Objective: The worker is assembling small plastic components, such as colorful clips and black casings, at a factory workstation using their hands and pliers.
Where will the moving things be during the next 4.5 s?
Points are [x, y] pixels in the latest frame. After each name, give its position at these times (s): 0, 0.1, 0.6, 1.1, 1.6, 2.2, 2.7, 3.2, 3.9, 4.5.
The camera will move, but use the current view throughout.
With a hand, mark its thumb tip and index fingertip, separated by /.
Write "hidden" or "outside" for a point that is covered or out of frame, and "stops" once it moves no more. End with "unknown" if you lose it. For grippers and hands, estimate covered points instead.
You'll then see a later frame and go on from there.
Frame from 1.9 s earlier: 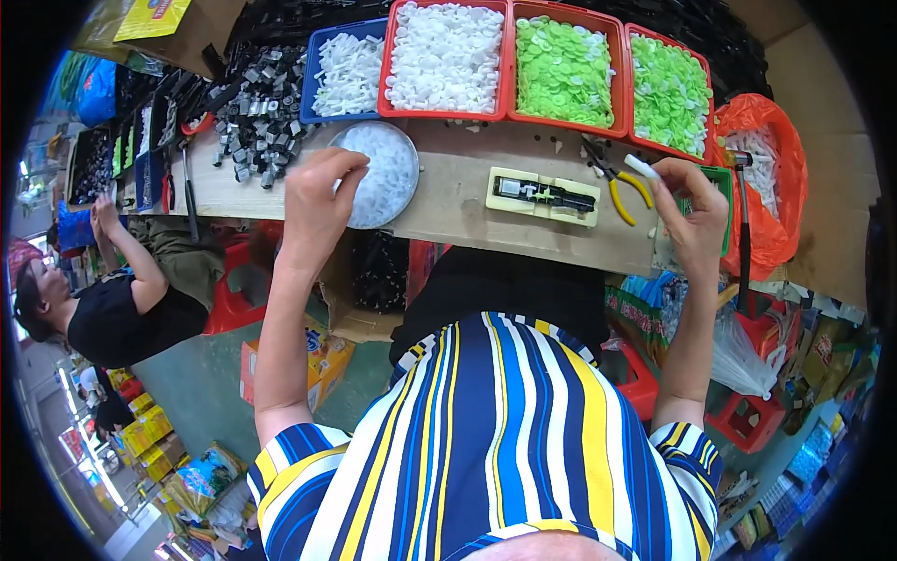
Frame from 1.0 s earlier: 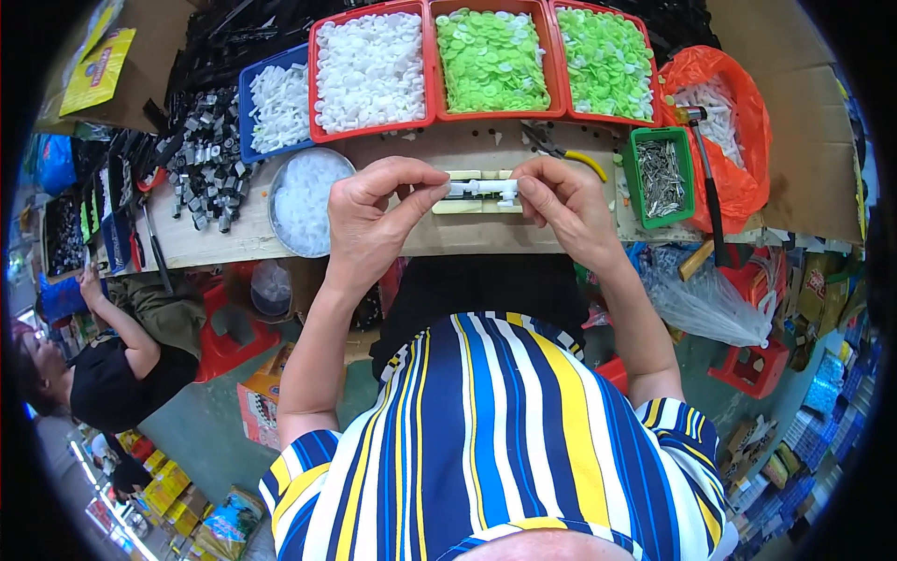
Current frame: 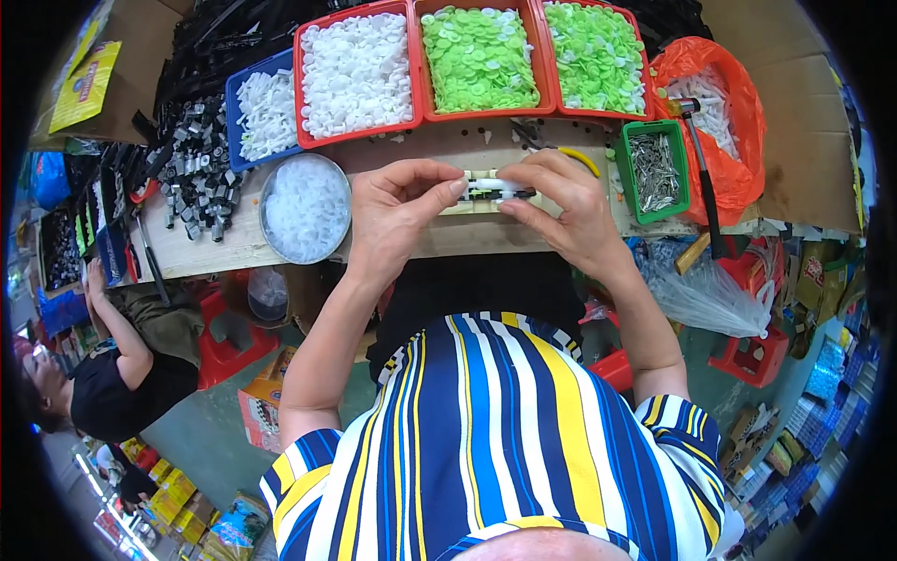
white plastic tube: [489, 184] [499, 191] [515, 193] [503, 197] [508, 194] [508, 187] [511, 191] [517, 187] [517, 187] hidden
small translucent plastic ring: [464, 187] [475, 191] [485, 195] [484, 194] [484, 193] hidden hidden hidden hidden hidden
black casing cover: hidden hidden hidden hidden hidden hidden hidden hidden [504, 127] [485, 188]
left hand: [460, 191]/[458, 175] [469, 205]/[469, 185] [474, 207]/[480, 184] [476, 199]/[476, 193] [485, 208]/[480, 182] [480, 198]/[481, 178] [484, 201]/[490, 188] [490, 197]/[491, 183] [470, 141]/[457, 106] [404, 177]/[394, 156]
right hand: [508, 202]/[511, 173] [516, 203]/[518, 180] [525, 209]/[520, 190] [526, 215]/[521, 188] [529, 218]/[530, 186] [526, 209]/[527, 183] [525, 207]/[523, 187] [534, 1]/outside [563, 131]/[558, 122] [515, 202]/[516, 176]

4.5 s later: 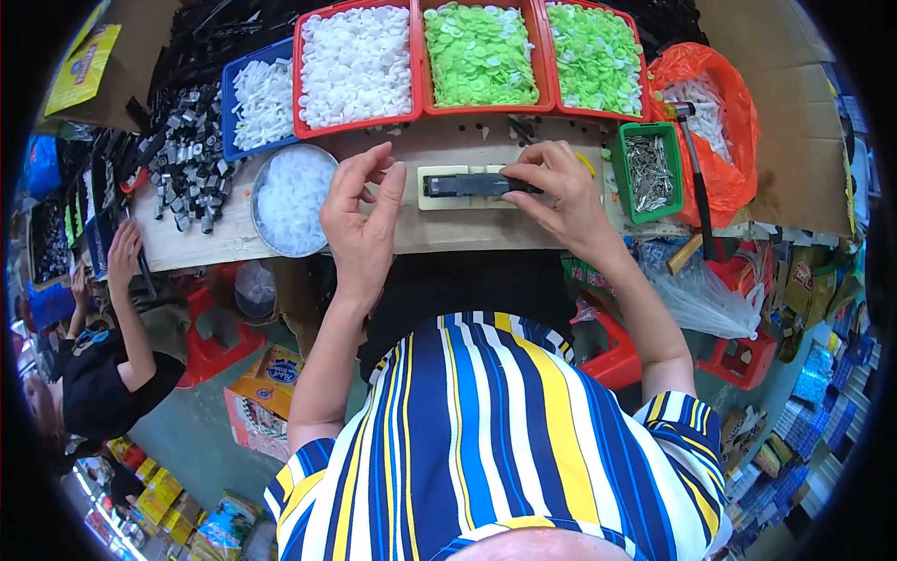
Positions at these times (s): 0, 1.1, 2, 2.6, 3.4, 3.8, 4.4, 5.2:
small mallet with black handle: [694, 163] [697, 163] [599, 218] [574, 223] [521, 210] [545, 225] [579, 226] [714, 165]
left hand: [400, 170]/[391, 149] [467, 203]/[474, 175] [463, 199]/[473, 170] [467, 201]/[474, 173] [481, 240]/[486, 201] [455, 230]/[462, 206] [481, 206]/[486, 183] [484, 195]/[495, 166]
right hand: [511, 198]/[513, 172] [691, 150]/[698, 149] [574, 207]/[573, 176] [543, 202]/[552, 190] [507, 198]/[484, 148] [515, 203]/[508, 163] [567, 205]/[571, 172] [702, 137]/[709, 127]

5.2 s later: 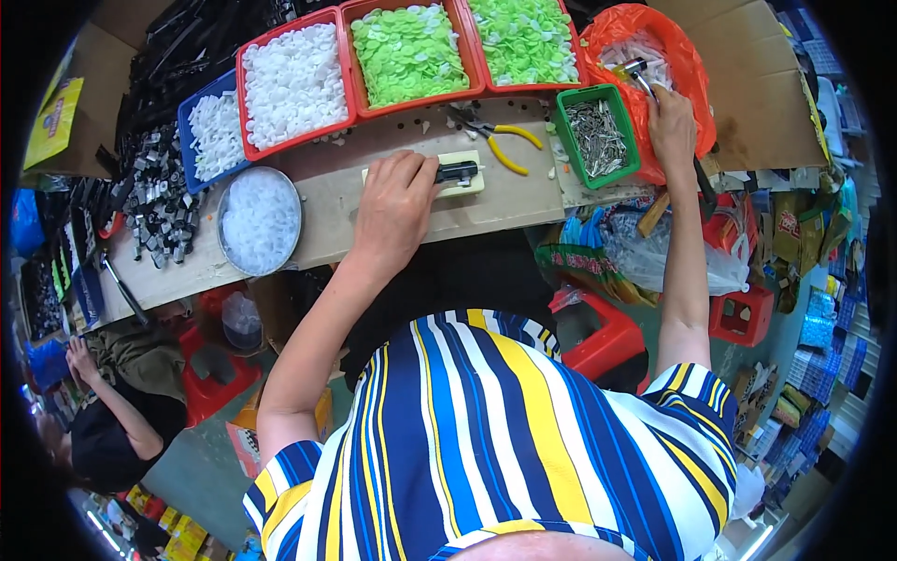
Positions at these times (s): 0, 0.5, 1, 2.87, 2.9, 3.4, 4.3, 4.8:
black casing half with fitted mechanism: hidden [409, 176] [408, 181] [391, 255] [382, 266] hidden hidden hidden
black casing cover: [442, 173] [404, 175] [405, 180] [389, 254] [380, 265] hidden hidden hidden
small mallet with black handle: [663, 116] [641, 105] stops
yellow-handled pliers: [489, 130] [493, 136] [504, 146] [484, 189] [492, 173] [506, 127] stops
left hand: [432, 187]/[437, 157] [423, 190]/[408, 157] [421, 178]/[426, 171] [409, 262]/[403, 246] [394, 277]/[387, 262] [340, 298]/[337, 274] [187, 189]/[186, 171] [161, 187]/[162, 179]
right hand: [651, 95]/[656, 84] [516, 164]/[515, 145] [527, 173]/[517, 152] [508, 208]/[498, 193] [509, 195]/[502, 181] [525, 162]/[528, 146] [483, 124]/[475, 113] outside

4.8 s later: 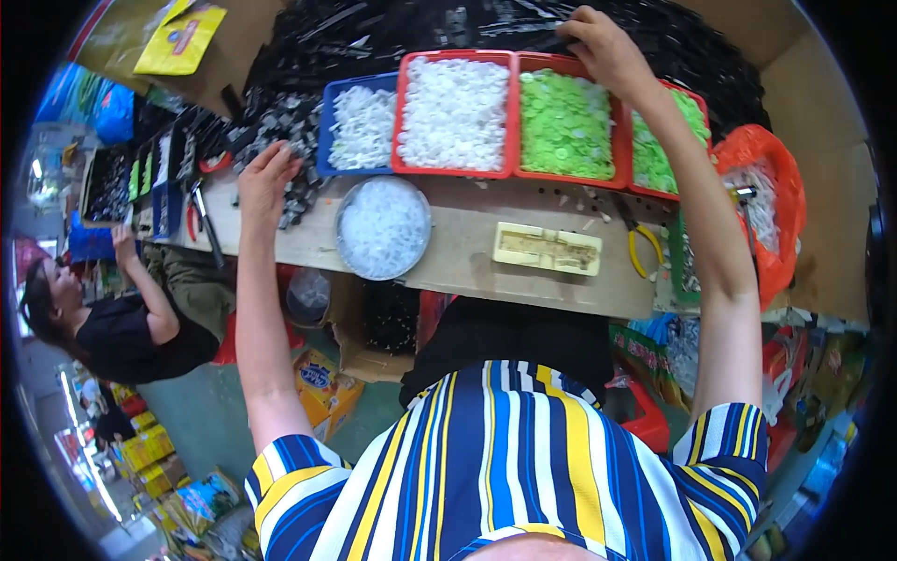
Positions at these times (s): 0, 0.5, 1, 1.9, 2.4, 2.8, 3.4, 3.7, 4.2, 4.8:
small silver metal clip: hidden [280, 154] [399, 203] [514, 238] [511, 240] [515, 240] [519, 236] [509, 227] [498, 235] [513, 240]
black casing half: hidden [566, 48] [549, 242] [547, 245] [543, 246] [544, 246] [549, 242] [551, 244] [588, 149] [582, 148]
left hand: [285, 150]/[286, 142] [265, 154]/[273, 151] [397, 216]/[394, 189] [506, 248]/[505, 229] [502, 248]/[503, 231] [500, 247]/[504, 230] [505, 243]/[513, 228] [499, 238]/[506, 218] [487, 247]/[493, 224] [504, 252]/[509, 229]
right hand: [577, 44]/[566, 33] [576, 45]/[577, 36] [569, 256]/[563, 248] [552, 263]/[556, 253] [552, 261]/[553, 254] [550, 263]/[554, 254] [556, 256]/[559, 247] [560, 258]/[564, 248] [595, 146]/[597, 138] [539, 24]/[530, 15]

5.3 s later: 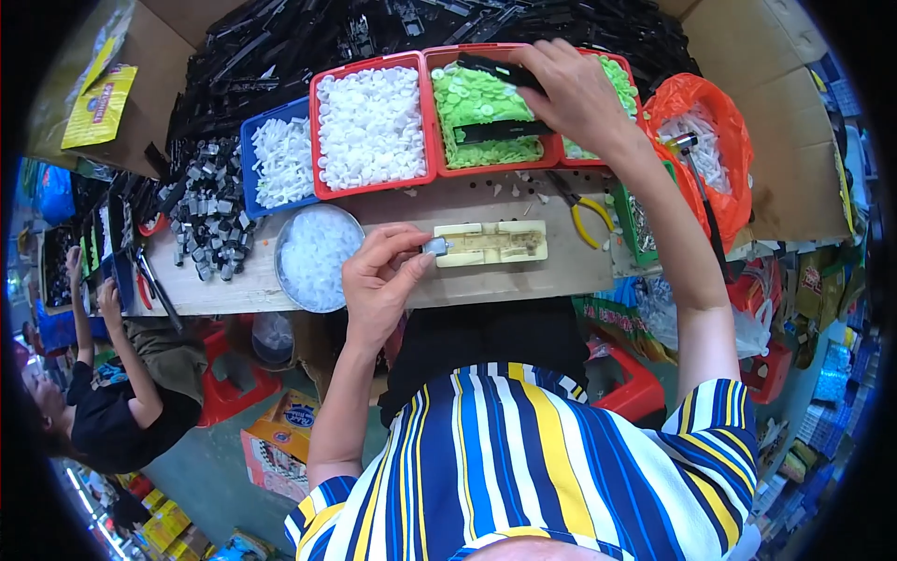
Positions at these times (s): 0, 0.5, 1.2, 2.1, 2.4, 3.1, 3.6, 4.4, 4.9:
small silver metal clip: [436, 247] [411, 238] [422, 247] [477, 304] [455, 294] [443, 259] [457, 239] stops
black casing half: [507, 72] [490, 67] [460, 60] [498, 264] [499, 256] [492, 244] stops
left hand: [428, 261]/[425, 236] [407, 254]/[402, 233] [416, 261]/[411, 233] [464, 305]/[477, 266] [444, 297]/[448, 265] [438, 266]/[431, 239] [446, 246]/[447, 229] [442, 249]/[448, 236] [449, 248]/[456, 230]
right hand: [526, 83]/[519, 61] [447, 13]/[443, 1] [455, 94]/[458, 19] [505, 267]/[501, 246] [513, 256]/[516, 247] [502, 237]/[503, 232] [495, 235]/[501, 230] stops

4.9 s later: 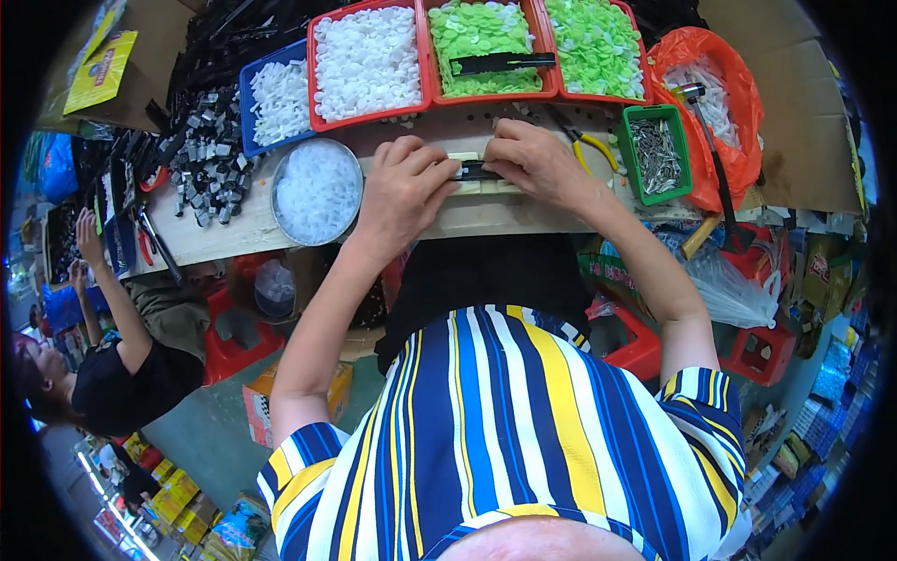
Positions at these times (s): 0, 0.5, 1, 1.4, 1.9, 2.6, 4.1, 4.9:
left hand: [446, 180]/[452, 161] [449, 180]/[454, 160] [449, 186]/[454, 166] [409, 139]/[413, 116] [373, 77]/[376, 73] [459, 165]/[470, 165] [474, 198]/[459, 167] [471, 196]/[471, 179]
right hand: [492, 168]/[498, 161] [491, 170]/[499, 161] [491, 168]/[497, 159] [642, 143]/[643, 130] [661, 152]/[661, 145] [503, 170]/[499, 159] [488, 174]/[491, 164] [491, 169]/[494, 160]

